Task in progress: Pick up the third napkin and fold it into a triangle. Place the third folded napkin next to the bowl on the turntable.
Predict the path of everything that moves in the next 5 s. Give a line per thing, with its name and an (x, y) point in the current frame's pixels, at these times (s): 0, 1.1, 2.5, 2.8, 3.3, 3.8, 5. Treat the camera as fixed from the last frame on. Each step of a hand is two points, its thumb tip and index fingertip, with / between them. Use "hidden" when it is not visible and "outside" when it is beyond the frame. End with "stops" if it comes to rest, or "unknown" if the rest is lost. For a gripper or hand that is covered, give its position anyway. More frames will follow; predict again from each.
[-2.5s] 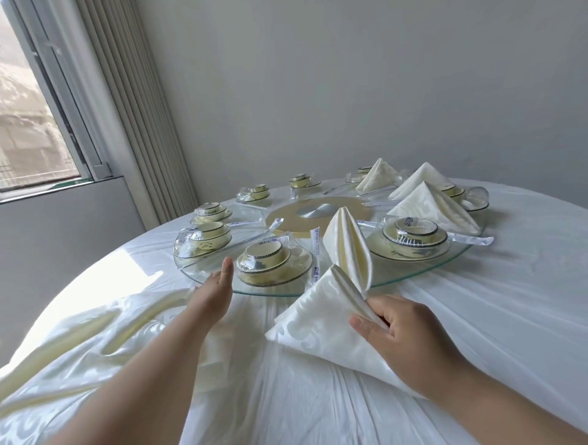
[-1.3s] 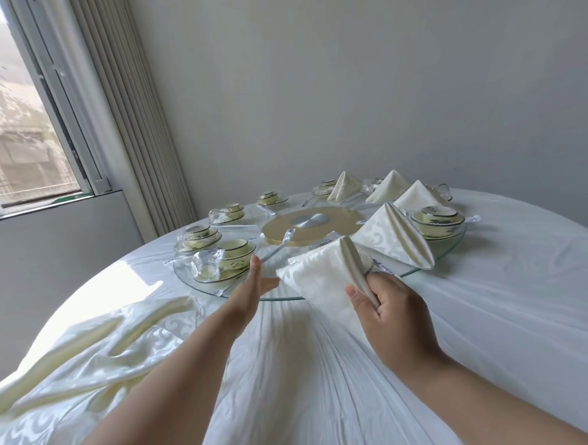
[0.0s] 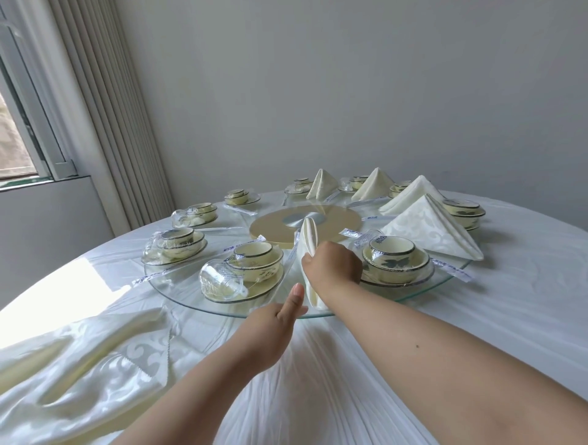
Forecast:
folded cream napkin: (309, 252) (322, 265) stops
cream damask napkin: (83, 367) (83, 367) (83, 367) (83, 367) (69, 378) (305, 412) (354, 444)
left hand: (299, 282)/(312, 302) (315, 277)/(317, 304) (305, 419)/(275, 355) outside (130, 365)/(110, 383) (312, 382)/(299, 415) outside/(304, 388)
right hand: (312, 250)/(322, 256) (326, 296)/(345, 302) (304, 369)/(319, 344) outside/(298, 373) (295, 435)/(300, 373) (354, 321)/(334, 350) (350, 407)/(366, 379)

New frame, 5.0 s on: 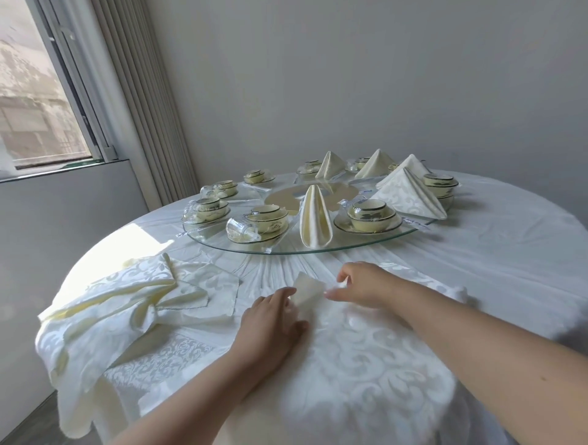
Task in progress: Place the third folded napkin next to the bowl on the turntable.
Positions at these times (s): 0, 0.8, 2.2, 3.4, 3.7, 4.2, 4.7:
cream damask napkin: (345, 367) (358, 360) (333, 347) (299, 338) (315, 339) (359, 360) (361, 352)
left hand: (307, 315)/(295, 282) (294, 306)/(279, 316) (290, 284)/(272, 294) (245, 298)/(231, 302) (269, 292)/(260, 289) (313, 279)/(305, 288) (316, 270)/(310, 276)
right hand: (323, 294)/(338, 285) (400, 277)/(414, 263) (338, 281)/(361, 279) (344, 273)/(362, 279) (349, 250)/(355, 279) (375, 281)/(408, 300) (383, 274)/(399, 277)

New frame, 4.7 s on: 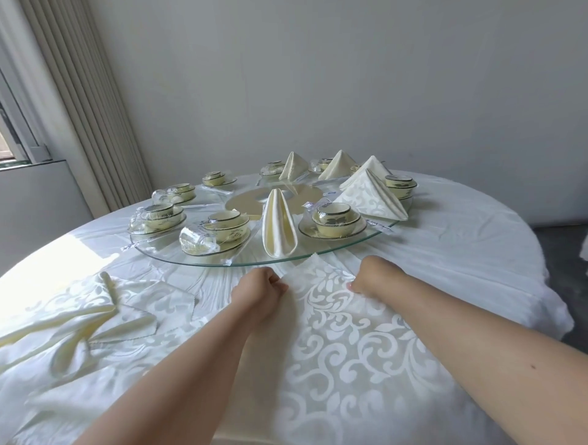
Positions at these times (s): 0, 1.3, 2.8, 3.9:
cream damask napkin: (331, 358) (323, 333) (294, 330) (297, 322)
left hand: (281, 281)/(275, 289) (239, 254)/(228, 270) (239, 270)/(228, 279) (277, 301)/(281, 295)
right hand: (350, 282)/(366, 285) (374, 251)/(389, 264) (356, 276)/(363, 274) (321, 273)/(322, 257)

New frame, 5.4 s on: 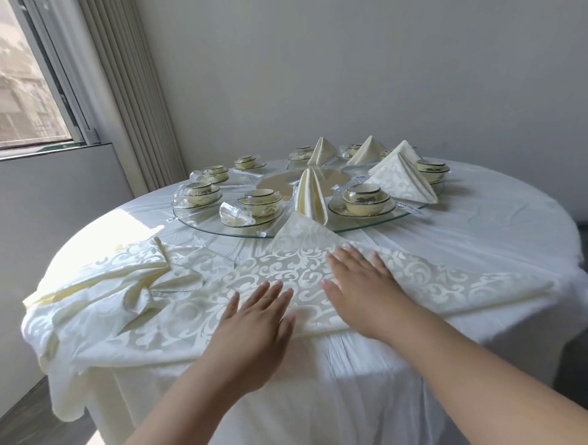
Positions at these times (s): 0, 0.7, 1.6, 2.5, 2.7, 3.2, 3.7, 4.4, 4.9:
cream damask napkin: (303, 289) (316, 289) (266, 291) (275, 298) (286, 309) (321, 296) (327, 298) (329, 299) (330, 304)
left hand: (293, 306)/(292, 273) (302, 328)/(305, 286) (137, 385)/(161, 335) (146, 260)/(144, 237) (187, 254)/(186, 234) (253, 254)/(244, 259) (259, 261)/(247, 266) (256, 257)/(243, 255) (257, 256)/(246, 252)
right hand: (324, 276)/(330, 247) (426, 283)/(436, 259) (245, 338)/(243, 303) (231, 335)/(252, 355) (247, 350)/(258, 369) (281, 314)/(264, 291) (284, 308)/(271, 288) (222, 337)/(218, 304) (303, 367)/(274, 344)

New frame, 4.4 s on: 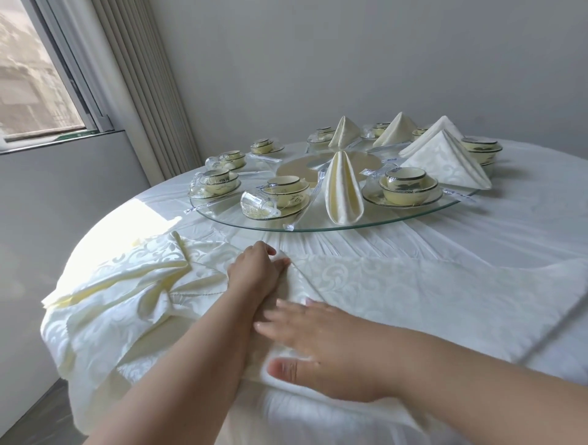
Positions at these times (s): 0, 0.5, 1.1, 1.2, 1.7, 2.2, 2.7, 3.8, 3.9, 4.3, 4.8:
cream damask napkin: (377, 307) (378, 312) (394, 315) (374, 333) (381, 323) (386, 320) (367, 330) (332, 329) (334, 331) (336, 343) (336, 330)
left hand: (285, 253)/(271, 251) (287, 252)/(274, 248) (321, 291)/(298, 267) (321, 291)/(298, 265) (321, 290)/(299, 263) (322, 291)/(299, 265) (321, 289)/(298, 263) (294, 270)/(296, 246) (295, 276)/(299, 253) stops
right hand: (261, 364)/(251, 316) (356, 396)/(318, 363) (379, 428)/(334, 398) (385, 327)/(373, 329) (410, 271)/(437, 260) (571, 282)/(577, 271) (431, 229)/(415, 252) (297, 259)/(305, 258) (296, 256)/(302, 248) (319, 326)/(306, 316) (429, 432)/(349, 394)

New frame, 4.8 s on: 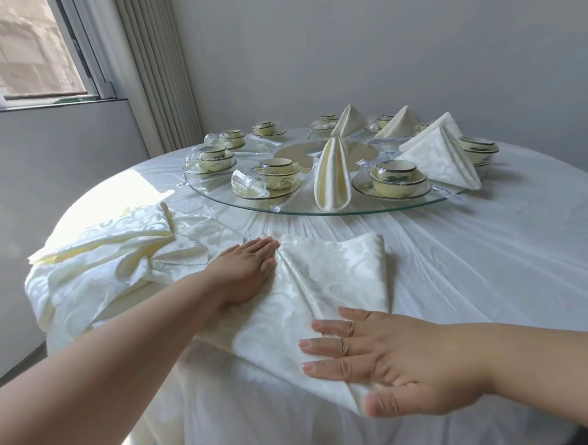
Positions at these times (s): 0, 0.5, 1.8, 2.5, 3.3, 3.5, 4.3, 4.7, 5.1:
cream damask napkin: (303, 307) (305, 308) (335, 150) (337, 313) (335, 299) (346, 302) (342, 298) (377, 311) (384, 319)
left hand: (273, 257)/(279, 238) (257, 248)/(241, 224) (305, 143)/(272, 136) (301, 311)/(272, 307) (315, 275)/(304, 257) (384, 339)/(364, 271) (385, 349)/(356, 306) (392, 361)/(370, 290) (383, 355)/(377, 295)
right hand: (364, 400)/(303, 365) (308, 243)/(322, 238) (374, 128)/(373, 133) (368, 289)/(398, 291) (353, 277)/(366, 261) (353, 277)/(363, 260) (283, 258)/(313, 259) (373, 234)/(397, 256) (364, 236)/(381, 233)

